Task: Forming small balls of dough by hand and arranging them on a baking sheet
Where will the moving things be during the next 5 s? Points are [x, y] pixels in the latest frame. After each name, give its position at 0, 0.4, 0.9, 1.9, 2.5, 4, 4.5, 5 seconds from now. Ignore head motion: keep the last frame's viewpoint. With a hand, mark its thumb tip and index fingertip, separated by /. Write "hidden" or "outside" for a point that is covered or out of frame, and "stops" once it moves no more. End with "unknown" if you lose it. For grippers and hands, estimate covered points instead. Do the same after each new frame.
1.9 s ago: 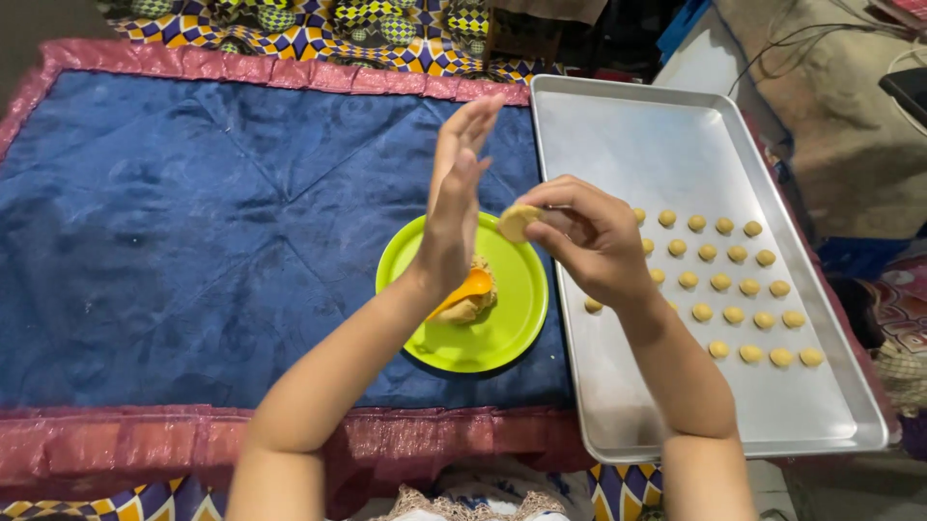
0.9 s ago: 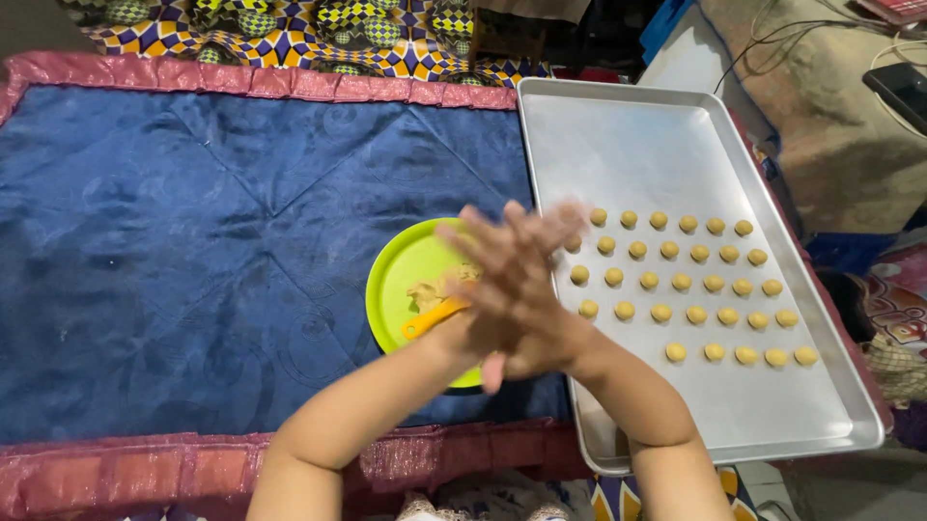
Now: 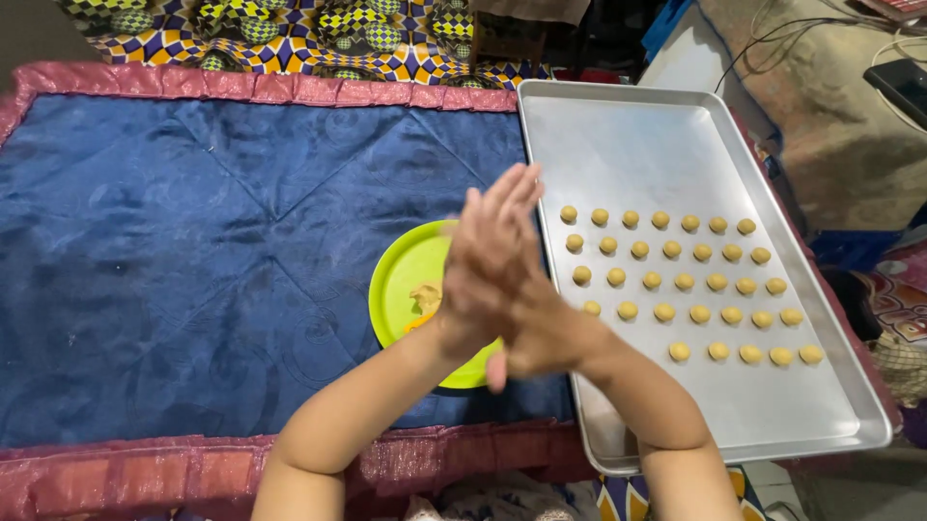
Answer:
small yellow dough ball: hidden hidden hidden hidden hidden [486, 245] [551, 229] [549, 231]
left hand: [486, 212]/[536, 181] [514, 248]/[558, 208] [534, 253]/[558, 217] [524, 248]/[559, 212] [531, 246]/[570, 195] [477, 182]/[526, 174] [548, 233]/[562, 188] [557, 248]/[563, 190]
right hand: [484, 331]/[474, 241] [505, 381]/[447, 287] [509, 333]/[476, 228] [506, 336]/[463, 235] [501, 302]/[484, 209] [493, 264]/[486, 215] [527, 235]/[534, 201] [526, 234]/[550, 204]

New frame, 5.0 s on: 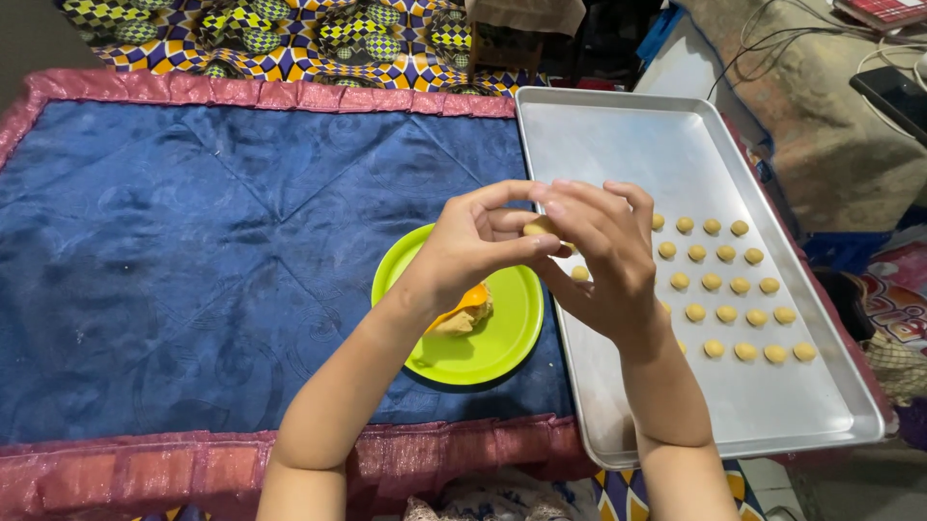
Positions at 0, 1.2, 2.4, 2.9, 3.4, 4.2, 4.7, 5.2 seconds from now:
small yellow dough ball: [543, 229] hidden [542, 249] [543, 260] [543, 257] [543, 253] [543, 252] [552, 263]
left hand: [551, 245]/[556, 189] [551, 249]/[564, 207] [549, 248]/[566, 211] [541, 250]/[565, 210] [537, 240]/[562, 209] [539, 243]/[563, 210] [534, 241]/[564, 203] [546, 274]/[568, 218]
right hand: [521, 232]/[543, 201] [516, 252]/[557, 224] [519, 246]/[557, 227] [516, 250]/[542, 235] [520, 246]/[540, 238] [520, 247]/[543, 230] [524, 247]/[544, 233] [557, 285]/[542, 232]

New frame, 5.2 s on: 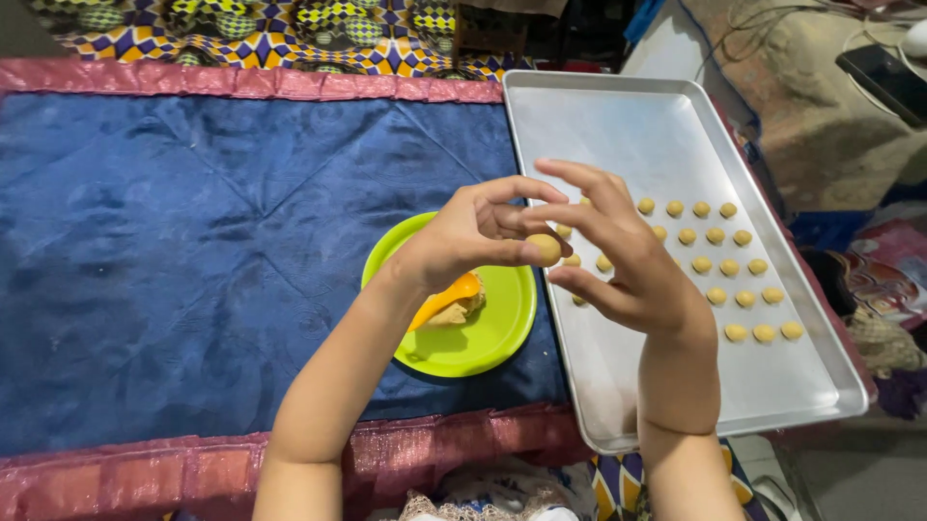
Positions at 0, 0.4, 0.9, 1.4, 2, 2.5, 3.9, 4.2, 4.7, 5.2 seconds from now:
small yellow dough ball: [542, 249] [632, 247] [643, 317] [624, 325] [624, 325] hidden hidden hidden hidden hidden
small yellow dough ball: hidden hidden hidden hidden hidden hidden [475, 283] [474, 258] [478, 242] [494, 252]
orange plastic measuring spoon: [446, 297] [446, 297] [446, 297] [446, 297] [446, 297] [434, 291] [398, 263] stops
left hand: [536, 260]/[557, 202] [558, 279]/[582, 204] [560, 274]/[582, 227] [560, 278]/[584, 233] [501, 309]/[516, 269] [429, 306]/[417, 297] [394, 272]/[392, 270] stops
right hand: [547, 272]/[531, 217] [626, 273]/[622, 239] [647, 331]/[647, 323] [649, 337]/[637, 309] [628, 344]/[624, 295] [480, 318]/[473, 301] [478, 278]/[457, 278] [482, 277]/[452, 233] [489, 259]/[461, 219] [492, 251]/[476, 243]

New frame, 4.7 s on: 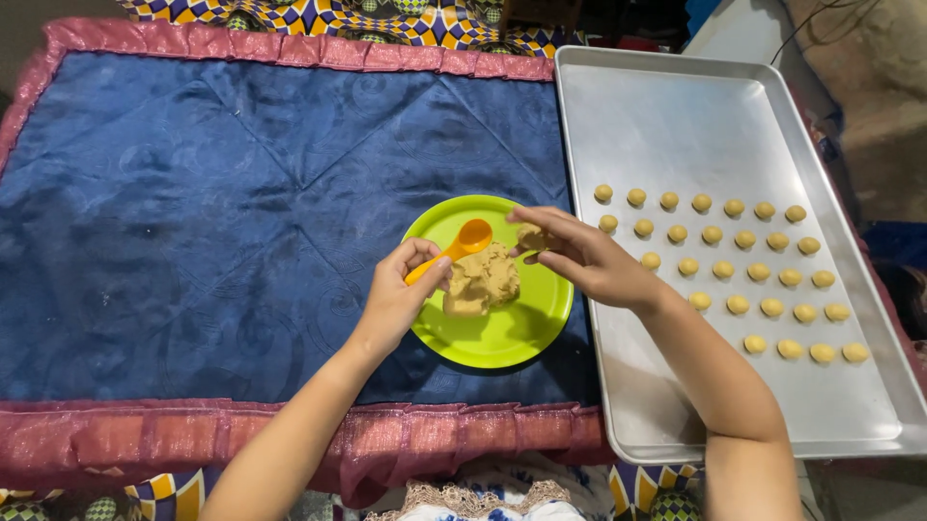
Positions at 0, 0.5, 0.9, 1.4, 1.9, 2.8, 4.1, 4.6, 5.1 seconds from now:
small yellow dough ball: [533, 236] [549, 249] [558, 234] [516, 252] [504, 271] [505, 272] hidden [526, 243] hidden
orange plastic measuring spoon: [452, 252] [452, 254] [453, 254] [468, 271] [474, 288] [474, 287] [474, 289] [473, 270] [447, 310]
left hand: [445, 261]/[444, 258] [446, 263]/[444, 261] [446, 264]/[444, 261] [462, 281]/[460, 275] [476, 299]/[470, 292] [475, 296]/[472, 289] [477, 295]/[473, 292] [476, 277]/[469, 271] [627, 264]/[601, 172]
right hand: [543, 255]/[516, 211] [548, 248]/[531, 238] [544, 241]/[533, 207] [523, 261]/[507, 215] [496, 281]/[508, 251] [504, 270]/[486, 259] [494, 269]/[486, 253] [511, 241]/[514, 207] [514, 231]/[561, 151]

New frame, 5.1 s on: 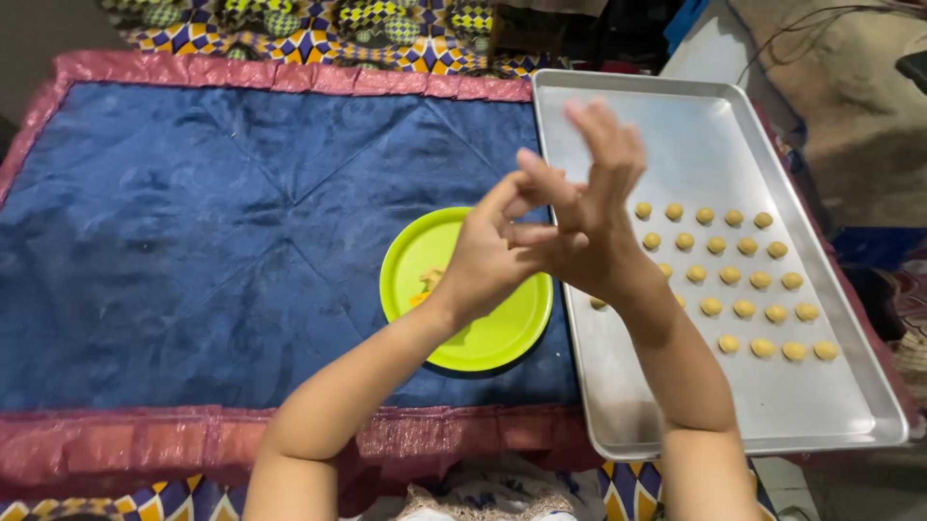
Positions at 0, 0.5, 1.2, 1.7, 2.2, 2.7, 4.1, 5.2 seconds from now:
left hand: [587, 250]/[560, 169] [492, 264]/[515, 179] [472, 208]/[507, 177] [489, 268]/[536, 200] [521, 273]/[492, 184] [497, 214]/[534, 202] [511, 261]/[560, 217] [508, 214]/[566, 194]
right hand: [485, 226]/[520, 149] [459, 303]/[433, 212] [466, 324]/[429, 234] [471, 292]/[439, 205] [471, 324]/[436, 243] [482, 315]/[435, 242] [487, 302]/[454, 210] [482, 319]/[462, 233]

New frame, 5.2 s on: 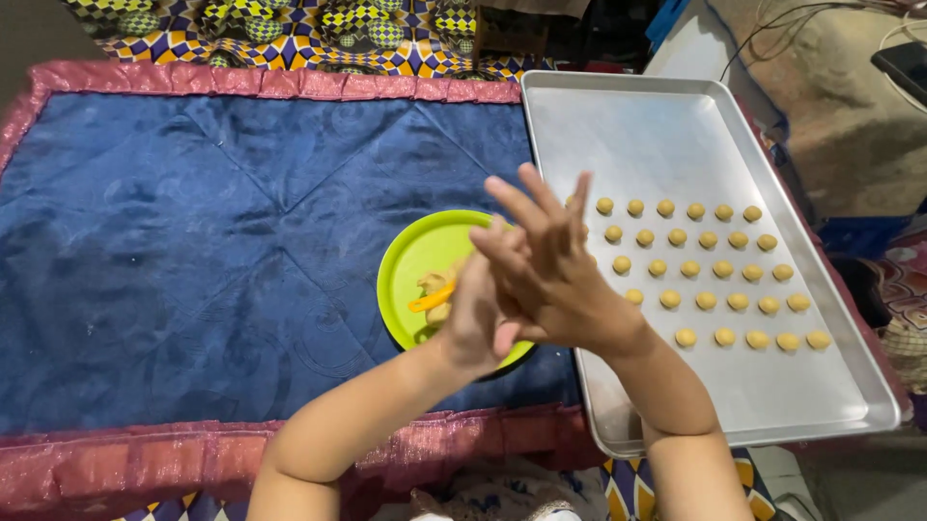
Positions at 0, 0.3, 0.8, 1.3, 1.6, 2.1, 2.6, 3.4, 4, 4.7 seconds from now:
small yellow dough ball: hidden hidden hidden hidden hidden hidden hidden hidden [456, 249] [535, 230]
left hand: [507, 230]/[564, 209] [503, 335]/[575, 225] [492, 307]/[507, 209] [525, 247]/[567, 226] [502, 301]/[544, 214] [506, 245]/[536, 206] [499, 252]/[548, 201] [524, 251]/[557, 214] [447, 197]/[494, 179] [536, 233]/[535, 174]
right hand: [482, 337]/[461, 251] [496, 370]/[451, 269] [494, 405]/[422, 298] [492, 331]/[460, 232] [496, 356]/[448, 247] [483, 325]/[449, 232] [487, 362]/[431, 260] [490, 331]/[457, 225] [466, 282]/[458, 232] [505, 244]/[538, 183]

